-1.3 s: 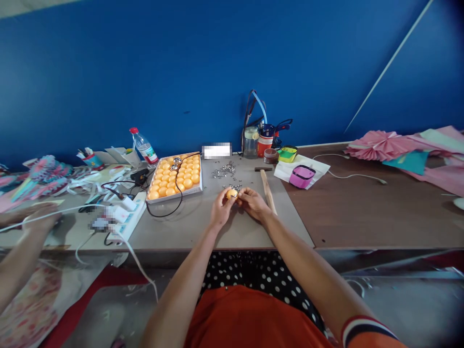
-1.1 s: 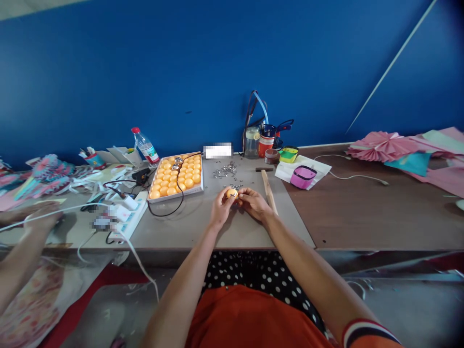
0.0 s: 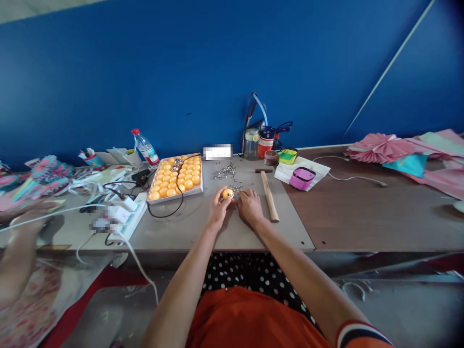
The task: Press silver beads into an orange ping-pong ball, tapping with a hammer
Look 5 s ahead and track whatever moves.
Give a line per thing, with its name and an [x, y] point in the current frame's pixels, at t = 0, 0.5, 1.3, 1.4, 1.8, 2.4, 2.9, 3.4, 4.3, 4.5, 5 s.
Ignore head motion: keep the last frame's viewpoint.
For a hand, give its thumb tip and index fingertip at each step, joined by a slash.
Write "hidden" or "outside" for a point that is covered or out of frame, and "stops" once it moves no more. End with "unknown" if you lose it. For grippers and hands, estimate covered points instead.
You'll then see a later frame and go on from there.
right hand: [240, 201]/[238, 192] [238, 197]/[235, 196] [243, 193]/[241, 193] [242, 191]/[241, 193] [240, 189]/[239, 189] [236, 193]/[237, 191] [234, 196]/[235, 197] [234, 196]/[235, 198] [234, 198]/[236, 199] [235, 198]/[236, 198] [240, 191]/[240, 193]

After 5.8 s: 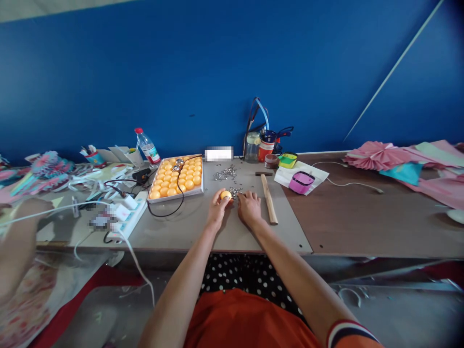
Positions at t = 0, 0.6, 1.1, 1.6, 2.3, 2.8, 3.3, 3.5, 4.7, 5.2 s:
right hand: [242, 201]/[238, 195] [243, 198]/[240, 199] [247, 196]/[243, 195] [247, 197]/[243, 196] [251, 196]/[246, 189] [246, 196]/[240, 195] [248, 197]/[241, 196] [246, 195]/[242, 194] [245, 190]/[247, 194] [241, 195]/[242, 195]

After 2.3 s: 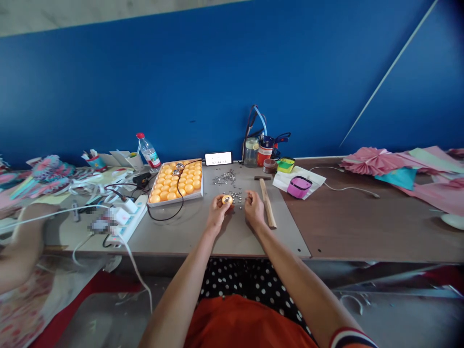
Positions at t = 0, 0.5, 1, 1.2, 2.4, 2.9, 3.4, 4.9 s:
right hand: [250, 200]/[245, 193] [245, 200]/[240, 199] [247, 201]/[241, 200] [245, 199]/[242, 198] [244, 194]/[246, 198] [240, 199]/[241, 199] [239, 201]/[240, 198] [236, 202]/[237, 203]

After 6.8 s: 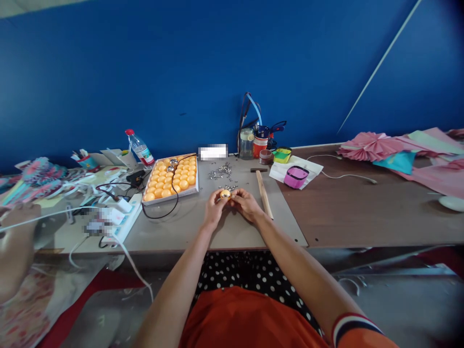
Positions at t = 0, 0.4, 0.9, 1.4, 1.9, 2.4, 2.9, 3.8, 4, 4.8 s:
orange ping-pong ball with silver beads: [225, 194] [221, 194] [217, 194] [217, 194] [214, 192] [214, 192] [213, 193] [215, 193] stops
left hand: [228, 198]/[224, 191] [224, 195]/[220, 190] [221, 194]/[216, 190] [220, 193]/[215, 187] [214, 193]/[211, 186] [215, 193]/[212, 186] [214, 193]/[211, 187] [217, 194]/[213, 188] stops
right hand: [231, 196]/[234, 195] [242, 189]/[242, 188] [239, 199]/[236, 199] [237, 196]/[235, 199] [241, 197]/[237, 194] [245, 194]/[242, 194] [245, 201]/[242, 199] [236, 193]/[233, 192] stops

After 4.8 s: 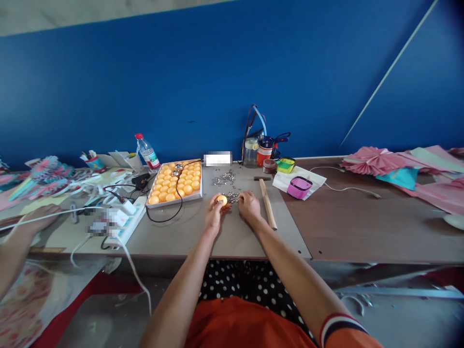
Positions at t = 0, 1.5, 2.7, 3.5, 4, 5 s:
right hand: [242, 199]/[239, 199] [231, 202]/[232, 202] [231, 202]/[232, 203] [231, 202]/[234, 202] [246, 194]/[245, 193] [243, 198]/[240, 198]

